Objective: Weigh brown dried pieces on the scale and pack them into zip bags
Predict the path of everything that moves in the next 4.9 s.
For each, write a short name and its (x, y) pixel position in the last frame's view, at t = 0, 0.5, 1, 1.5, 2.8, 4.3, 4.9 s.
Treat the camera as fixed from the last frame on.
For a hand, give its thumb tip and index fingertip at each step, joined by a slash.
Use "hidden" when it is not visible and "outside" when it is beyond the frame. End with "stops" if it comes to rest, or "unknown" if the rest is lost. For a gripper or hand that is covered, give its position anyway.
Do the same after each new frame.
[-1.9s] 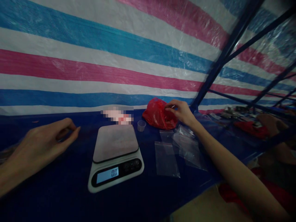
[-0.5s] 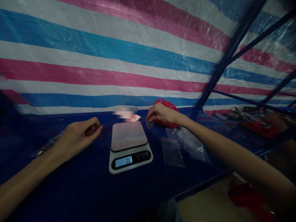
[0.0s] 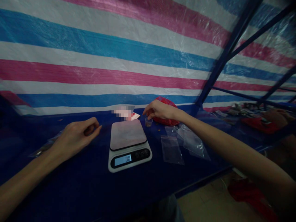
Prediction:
right hand: (148, 119)/(143, 118) (156, 116)/(152, 117) (159, 125)/(157, 128) (163, 126)/(160, 126) (169, 117)/(165, 117) (151, 119)/(148, 122) (155, 112)/(150, 113)

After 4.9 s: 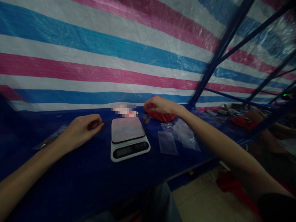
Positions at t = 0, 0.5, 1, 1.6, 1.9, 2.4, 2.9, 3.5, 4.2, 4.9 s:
right hand: (153, 109)/(148, 111) (162, 112)/(158, 114) (168, 117)/(166, 118) (164, 112)/(162, 113) (162, 119)/(159, 118) (163, 111)/(160, 113) (164, 104)/(162, 102) (148, 117)/(143, 116) (147, 118)/(146, 120) (147, 118)/(144, 117)

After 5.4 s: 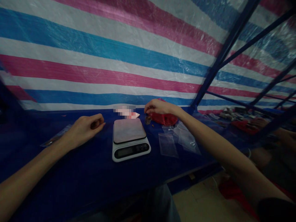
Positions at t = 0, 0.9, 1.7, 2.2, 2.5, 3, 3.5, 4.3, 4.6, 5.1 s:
right hand: (147, 113)/(146, 116) (154, 126)/(153, 127) (148, 114)/(146, 116) (168, 118)/(163, 119) (159, 120)/(155, 119) (163, 112)/(160, 111) (165, 104)/(162, 102) (151, 115)/(147, 115) (167, 113)/(163, 110) (166, 110)/(162, 110)

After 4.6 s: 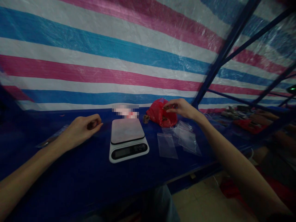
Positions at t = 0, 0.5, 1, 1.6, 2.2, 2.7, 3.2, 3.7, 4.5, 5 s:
small clear plastic cup: (146, 119) (146, 119) (146, 119) (147, 119) (145, 120) (145, 120) (145, 120) (145, 120) (138, 114) (131, 124)
stack of clear zip bags: (189, 142) (189, 142) hidden hidden (208, 149) (204, 139) (199, 139) (190, 143) stops
left hand: (103, 125)/(98, 127) (101, 125)/(97, 128) (104, 126)/(101, 130) (93, 122)/(88, 124) stops
right hand: (166, 112)/(162, 110) (165, 109)/(161, 109) (144, 125)/(139, 116) (145, 126)/(142, 111) (153, 156)/(150, 157) (146, 147)/(152, 151) (164, 116)/(164, 121) (188, 145)/(182, 145) (137, 120)/(134, 103) (158, 102)/(157, 105)

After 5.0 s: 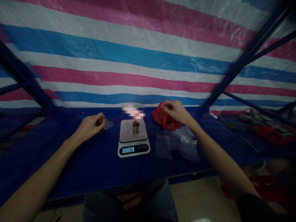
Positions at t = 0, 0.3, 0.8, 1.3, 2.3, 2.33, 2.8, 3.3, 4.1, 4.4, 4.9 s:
small clear zip bag: (163, 147) (163, 147) (163, 147) (163, 147) (163, 147) (163, 147) (163, 147) (163, 147) (139, 129) (126, 130) (128, 130)
left hand: (104, 122)/(102, 123) (101, 121)/(103, 122) (94, 125)/(92, 126) (95, 127)/(92, 126) (96, 126)/(96, 128) (96, 126)/(97, 128) (94, 121)/(101, 118) (100, 120)/(108, 115) (127, 139)/(137, 133) (122, 124)/(127, 120) (124, 123)/(126, 122)
right hand: (162, 107)/(161, 110) (168, 118)/(166, 119) (164, 120)/(162, 120) (164, 119)/(161, 118) (167, 115)/(165, 117) (167, 115)/(165, 117) (175, 110)/(170, 110) (163, 137)/(163, 138) (130, 148)/(127, 145) (132, 130)/(126, 128) (133, 132)/(133, 124)

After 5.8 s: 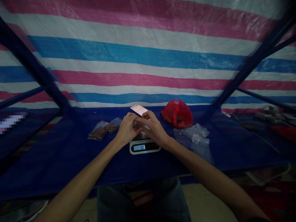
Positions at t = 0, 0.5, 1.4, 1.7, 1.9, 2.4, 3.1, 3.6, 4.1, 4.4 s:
small clear plastic cup: (142, 122) (162, 109) hidden hidden hidden hidden hidden hidden (162, 127) (162, 127)
small clear zip bag: (138, 130) (127, 125) (144, 128) (146, 125) (147, 125) (146, 126) (149, 129) (143, 120) (115, 123) (115, 124)
left hand: (140, 127)/(141, 122) (133, 113)/(130, 113) (149, 116)/(144, 120) (145, 113)/(144, 118) (145, 114)/(145, 118) (144, 114)/(144, 119) (152, 119)/(149, 125) (141, 110)/(140, 114) (112, 111)/(111, 111) (106, 108)/(109, 108)
right hand: (139, 126)/(134, 120) (158, 110)/(159, 108) (149, 117)/(149, 125) (151, 115)/(152, 123) (151, 115)/(151, 121) (150, 116)/(150, 122) (149, 119)/(150, 125) (152, 112)/(149, 115) (177, 122)/(173, 120) (176, 117)/(170, 116)

